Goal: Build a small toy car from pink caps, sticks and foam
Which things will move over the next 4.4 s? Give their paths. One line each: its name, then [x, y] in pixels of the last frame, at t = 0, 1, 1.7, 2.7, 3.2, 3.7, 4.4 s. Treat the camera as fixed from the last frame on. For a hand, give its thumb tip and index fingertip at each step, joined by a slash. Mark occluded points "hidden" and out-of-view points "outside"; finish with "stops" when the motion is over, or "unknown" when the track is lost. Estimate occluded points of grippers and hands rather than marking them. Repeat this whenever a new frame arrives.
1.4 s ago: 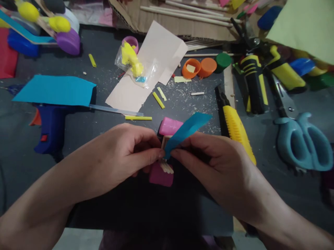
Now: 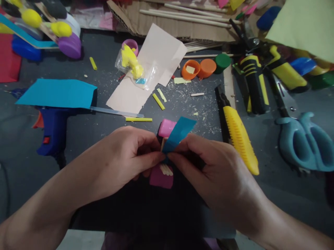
toy car frame of sticks and pink caps: [164, 153] [164, 154] [166, 153] [165, 133] [164, 131] [168, 146] [181, 177]
narrow blue foam strip: [177, 135] [169, 142] [168, 145] [161, 115] [161, 117] [164, 125] [182, 157]
left hand: [163, 155]/[162, 164] [166, 155]/[155, 166] [166, 157]/[151, 161] [167, 136]/[164, 129] [166, 137]/[164, 125] [185, 151]/[156, 150] unknown
right hand: [172, 153]/[169, 158] [181, 162]/[168, 154] [178, 162]/[169, 156] unknown

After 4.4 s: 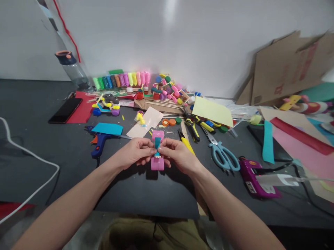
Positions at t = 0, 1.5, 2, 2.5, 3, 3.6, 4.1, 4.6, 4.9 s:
narrow blue foam strip: [158, 144] [158, 150] [155, 150] [156, 149] [160, 148] [160, 146] [161, 145] stops
left hand: [163, 151]/[151, 153] [163, 147]/[163, 147] [164, 148]/[162, 148] [164, 147]/[160, 146] [164, 150]/[159, 149] stops
right hand: [157, 148]/[161, 151] [156, 150]/[161, 153] [152, 150]/[159, 153] [159, 148]/[160, 143] [163, 147]/[161, 148] [162, 146]/[158, 145] [162, 146]/[160, 150] [162, 144]/[165, 151] [163, 144]/[163, 149]

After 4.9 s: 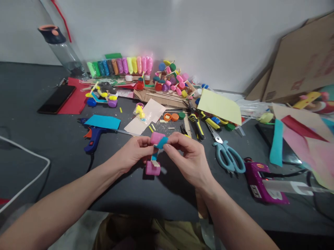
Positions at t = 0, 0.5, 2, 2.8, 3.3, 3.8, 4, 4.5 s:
toy car frame of sticks and pink caps: [156, 154] [151, 148] [158, 160] [150, 153] [127, 110] [136, 116] [144, 125] [154, 156]
narrow blue foam strip: [162, 143] [153, 144] [177, 134] [185, 137] [168, 148] [177, 135] [168, 148] [189, 129]
left hand: [164, 151]/[159, 150] [159, 142]/[156, 141] [159, 146]/[162, 141] [145, 147]/[147, 142] [130, 114]/[124, 107] [137, 123]/[133, 114] [142, 129]/[139, 122] [148, 159]/[150, 149]
right hand: [164, 144]/[165, 150] [170, 139]/[166, 140] [175, 132]/[172, 139] [176, 138]/[176, 147] [160, 145]/[157, 148] [171, 134]/[169, 139] [168, 136]/[169, 143] [184, 126]/[184, 131]

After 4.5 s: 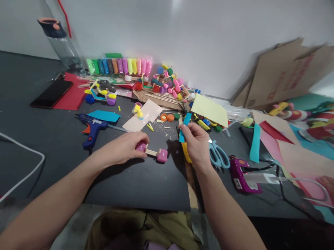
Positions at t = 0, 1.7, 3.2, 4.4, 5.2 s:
narrow blue foam strip: [184, 127] hidden [144, 122] [69, 107] [36, 137]
dark blue hot glue gun: [94, 128] [94, 128] [94, 128] [86, 133] [60, 116]
left hand: [146, 154]/[148, 146] [132, 117]/[129, 111] [148, 126]/[144, 128] [92, 121]/[83, 125] [56, 140]/[51, 151]

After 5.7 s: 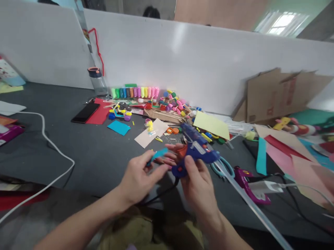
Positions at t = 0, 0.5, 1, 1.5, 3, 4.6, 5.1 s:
toy car frame of sticks and pink caps: [159, 159] [160, 159] [154, 148] [154, 145] stops
narrow blue foam strip: [158, 154] [154, 152] [149, 147] [139, 132] [136, 133] stops
dark blue hot glue gun: [194, 148] [229, 168] [189, 155] [189, 154] [180, 167] hidden [182, 165]
left hand: [165, 164]/[160, 162] [150, 160]/[153, 155] [152, 159]/[142, 153] [135, 136]/[134, 140] [147, 149]/[149, 144] [156, 157]/[153, 148] [156, 159]/[153, 150]
right hand: [184, 152]/[174, 145] [217, 173]/[204, 163] [187, 158]/[175, 160] [188, 155]/[177, 159] [177, 166]/[170, 164] unknown

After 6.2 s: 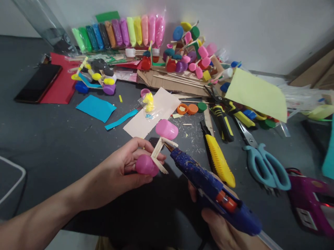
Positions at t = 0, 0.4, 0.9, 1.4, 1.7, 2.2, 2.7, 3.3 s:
right hand: [203, 212]/[190, 191] [202, 214]/[190, 192] [202, 214]/[191, 195] [204, 217]/[192, 196] [203, 210]/[194, 197] [202, 213]/[193, 195] [204, 214]/[193, 199] [206, 211]/[195, 200]

